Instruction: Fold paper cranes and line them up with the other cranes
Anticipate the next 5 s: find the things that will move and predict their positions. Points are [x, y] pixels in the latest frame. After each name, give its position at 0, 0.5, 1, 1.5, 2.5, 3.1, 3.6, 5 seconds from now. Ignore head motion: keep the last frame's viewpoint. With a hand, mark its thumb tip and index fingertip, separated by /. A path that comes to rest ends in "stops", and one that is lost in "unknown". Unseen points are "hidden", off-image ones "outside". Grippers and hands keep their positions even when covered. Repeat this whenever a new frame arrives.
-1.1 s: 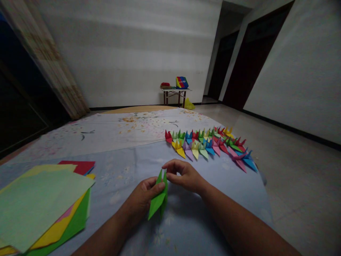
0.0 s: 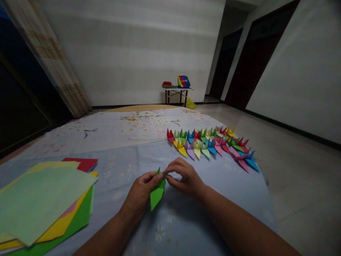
right hand: [168, 177]/[164, 175] [167, 179]/[164, 176] [166, 181]/[163, 177] [166, 179]/[166, 178] [166, 177]/[167, 179] [165, 177]/[167, 178] [166, 176]/[168, 178] [164, 178]/[167, 182]

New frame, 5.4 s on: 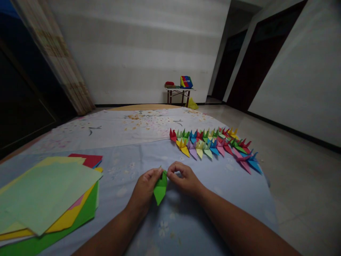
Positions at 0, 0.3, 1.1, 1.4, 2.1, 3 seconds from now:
green paper crane: [161, 186] [163, 182] [165, 173] [161, 170] [160, 170] [163, 165]
left hand: [164, 170]/[166, 175] [166, 171]/[167, 173] [167, 173]/[169, 168] [164, 172]/[164, 169] [161, 169]/[162, 166] [160, 168]/[159, 170]
right hand: [168, 173]/[170, 177] [172, 166]/[170, 174] [170, 169]/[172, 172] [169, 165]/[170, 170] [163, 168]/[166, 171] [168, 165]/[168, 168]

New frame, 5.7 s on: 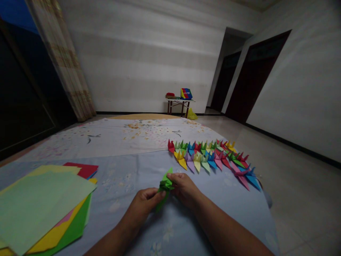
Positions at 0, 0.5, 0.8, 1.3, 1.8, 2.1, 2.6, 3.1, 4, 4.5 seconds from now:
green paper crane: [166, 186] [166, 186] [166, 185] [166, 187] [162, 182] [157, 178] [163, 179] [164, 186] [166, 186] [167, 187]
left hand: [166, 193]/[166, 201] [167, 193]/[165, 201] [166, 193]/[165, 201] [166, 193]/[166, 200] [162, 185]/[163, 195] [158, 181]/[161, 187] [157, 181]/[160, 177] [166, 193]/[162, 178] [169, 193]/[168, 198] [169, 193]/[168, 199]

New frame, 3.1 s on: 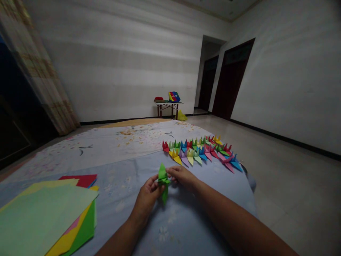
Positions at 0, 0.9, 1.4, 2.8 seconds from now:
green paper crane: [164, 181] [165, 181] [166, 181] [171, 179]
left hand: [166, 185]/[161, 175] [169, 185]/[169, 190] [169, 184]/[169, 191] [151, 177]/[155, 179]
right hand: [166, 170]/[167, 175] [166, 173]/[169, 178] [166, 172]/[170, 178] [174, 176]/[173, 174]

